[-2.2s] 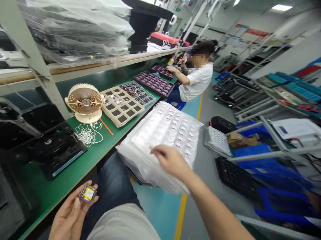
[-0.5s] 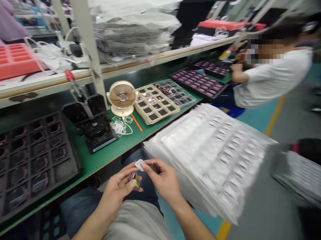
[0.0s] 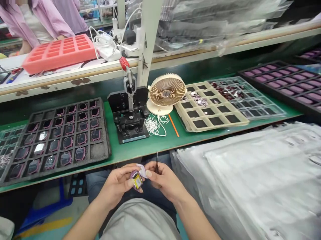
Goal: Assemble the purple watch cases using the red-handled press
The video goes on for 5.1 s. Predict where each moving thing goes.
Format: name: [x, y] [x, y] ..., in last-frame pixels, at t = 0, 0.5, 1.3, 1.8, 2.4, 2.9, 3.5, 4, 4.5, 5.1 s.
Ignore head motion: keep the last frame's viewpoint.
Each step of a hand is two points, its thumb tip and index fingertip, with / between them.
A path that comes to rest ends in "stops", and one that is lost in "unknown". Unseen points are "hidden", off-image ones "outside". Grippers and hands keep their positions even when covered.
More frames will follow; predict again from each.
purple watch case: [137, 180] [130, 169] [129, 166] [132, 164] [136, 134] [133, 131] [130, 128] hidden hidden hidden
purple watch case: [95, 135] [95, 135] [95, 135] [95, 135] [95, 135] [95, 135] [95, 135] [90, 134] [84, 133] [111, 160]
purple watch back cover: [142, 171] [132, 167] [129, 164] [132, 162] [137, 133] [133, 131] [130, 128] hidden hidden hidden
black tweezers: [157, 165] [151, 182] [144, 185] [145, 175] [157, 139] [190, 108] [123, 48] [162, 145] [154, 148] [138, 175]
red press handle: [124, 64] [124, 64] [124, 64] [124, 64] [124, 64] [124, 64] [125, 47] [135, 109] stops
left hand: [136, 181]/[140, 169] [132, 176]/[131, 160] [128, 165]/[127, 156] [131, 165]/[129, 157] [134, 135]/[138, 131] [133, 135]/[136, 126] [132, 146]/[135, 136] [99, 136]/[96, 132] [82, 134]/[85, 124] [116, 158]/[117, 149]
right hand: [145, 172]/[145, 172] [137, 176]/[133, 170] [134, 172]/[131, 163] [134, 168]/[138, 175] [148, 134]/[149, 146] [173, 98]/[164, 111] [114, 57]/[117, 54] [147, 123]/[144, 117] [158, 136]/[142, 145] [122, 168]/[114, 164]

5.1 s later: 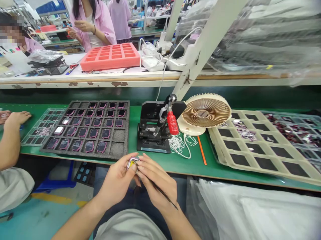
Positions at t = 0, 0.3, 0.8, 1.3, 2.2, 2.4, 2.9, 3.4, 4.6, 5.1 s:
purple watch case: [133, 163] [134, 164] [139, 168] [142, 168] [138, 175] [138, 175] [140, 176] [148, 181] [167, 209] [155, 195]
purple watch back cover: hidden hidden hidden hidden hidden hidden hidden hidden [179, 201] [163, 192]
black tweezers: [160, 190] [159, 189] [163, 191] [199, 154] [154, 150] [154, 148] [193, 149] outside [200, 216] [183, 198]
white frame-shaped adhesive liner: hidden hidden hidden [150, 135] [146, 142] [146, 142] hidden hidden hidden hidden
left hand: [138, 164]/[138, 155] [137, 165]/[138, 155] [139, 165]/[143, 157] [143, 165]/[147, 160] [140, 171]/[143, 169] [141, 172]/[144, 170] [143, 173]/[146, 170] [149, 178]/[149, 167] [167, 204]/[174, 199] [154, 193]/[161, 187]
right hand: [141, 175]/[138, 169] [141, 174]/[137, 169] [145, 174]/[143, 171] [193, 145]/[194, 142] [152, 148]/[152, 146] [150, 145]/[152, 145] [188, 145]/[189, 146] outside [182, 201]/[180, 206] [167, 194]/[161, 188]

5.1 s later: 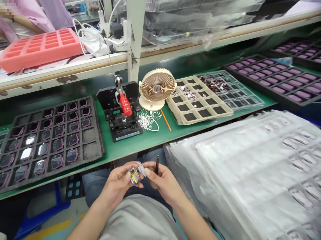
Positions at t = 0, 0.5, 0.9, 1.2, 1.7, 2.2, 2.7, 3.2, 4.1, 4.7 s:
purple watch case: [134, 176] [128, 168] [126, 169] [124, 168] [123, 168] [135, 166] [133, 176] [130, 178] [135, 177] [133, 177]
purple watch back cover: [141, 169] [131, 167] [127, 167] [125, 167] [124, 167] [136, 165] [134, 174] [131, 177] [135, 177] [133, 177]
black tweezers: [157, 166] [150, 184] [146, 187] [137, 192] [135, 177] [153, 165] [201, 96] [198, 93] [199, 95] [206, 91]
left hand: [132, 175]/[138, 166] [128, 174]/[129, 159] [125, 175]/[126, 159] [124, 174]/[124, 158] [120, 167]/[119, 159] [133, 172]/[133, 156] [132, 172]/[133, 169] [131, 175]/[130, 173] [135, 172]/[135, 172] [132, 173]/[132, 171]
right hand: [144, 170]/[140, 167] [136, 174]/[133, 170] [133, 175]/[128, 172] [136, 178]/[124, 170] [127, 174]/[128, 169] [140, 166]/[144, 176] [197, 102]/[197, 101] [195, 94]/[196, 93] [195, 98]/[196, 98] [198, 93]/[198, 94]

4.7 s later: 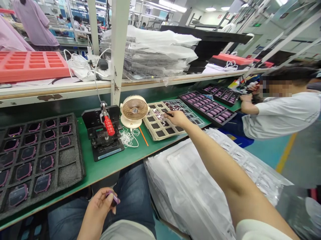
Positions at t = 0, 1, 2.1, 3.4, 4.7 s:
purple watch case: hidden hidden hidden [108, 144] [67, 173]
purple watch case: [113, 198] [96, 199] [100, 171] [100, 169] hidden
purple watch back cover: hidden hidden hidden [108, 142] [67, 172]
purple watch back cover: [114, 197] [95, 199] [100, 171] [100, 168] hidden
black tweezers: [169, 114] [111, 180] [129, 138] hidden [122, 125]
left hand: [112, 192]/[113, 191] [94, 203]/[96, 201] [102, 174]/[101, 165] [94, 174]/[97, 166] unknown
right hand: [164, 115]/[164, 116] [101, 189]/[106, 200] [115, 136]/[118, 124] [112, 143]/[106, 141] [104, 118]/[103, 117]

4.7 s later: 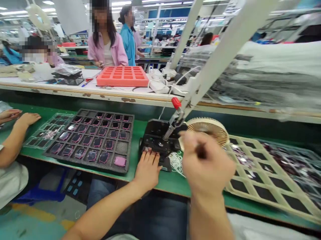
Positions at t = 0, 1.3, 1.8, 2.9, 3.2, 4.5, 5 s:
purple watch case: [109, 144] [106, 143] [133, 177] [137, 181] [139, 181] [144, 199] [145, 207]
black tweezers: [201, 151] [175, 182] [161, 211] [167, 211] [199, 206] [270, 178] [257, 179]
right hand: [179, 135]/[176, 133] [195, 177]/[172, 176] [142, 192]/[140, 186] [149, 192]/[149, 189] [184, 185]/[184, 179] [245, 160]/[230, 157] [254, 170]/[265, 171]

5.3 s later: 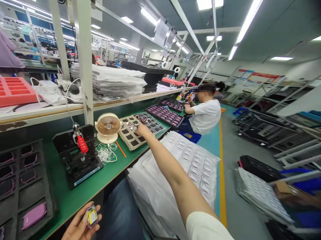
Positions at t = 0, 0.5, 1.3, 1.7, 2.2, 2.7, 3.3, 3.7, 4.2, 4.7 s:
purple watch case: [90, 218] [94, 211] [89, 198] [93, 204] [106, 207] [116, 211] [106, 214] [95, 216] [91, 213] [89, 211]
purple watch back cover: hidden hidden hidden hidden hidden hidden [108, 201] [101, 202] [93, 211] [90, 209]
black tweezers: [130, 137] [125, 142] [103, 195] [110, 196] [166, 183] [201, 176] [125, 195] [121, 196] [115, 212] [107, 233]
right hand: [135, 131]/[137, 129] [122, 145]/[121, 144] [97, 203]/[94, 203] [92, 215]/[97, 196] [169, 183]/[163, 188] [195, 178]/[197, 177] [112, 196]/[110, 204] [105, 207]/[104, 202] [99, 217]/[93, 213] [101, 218]/[90, 213]

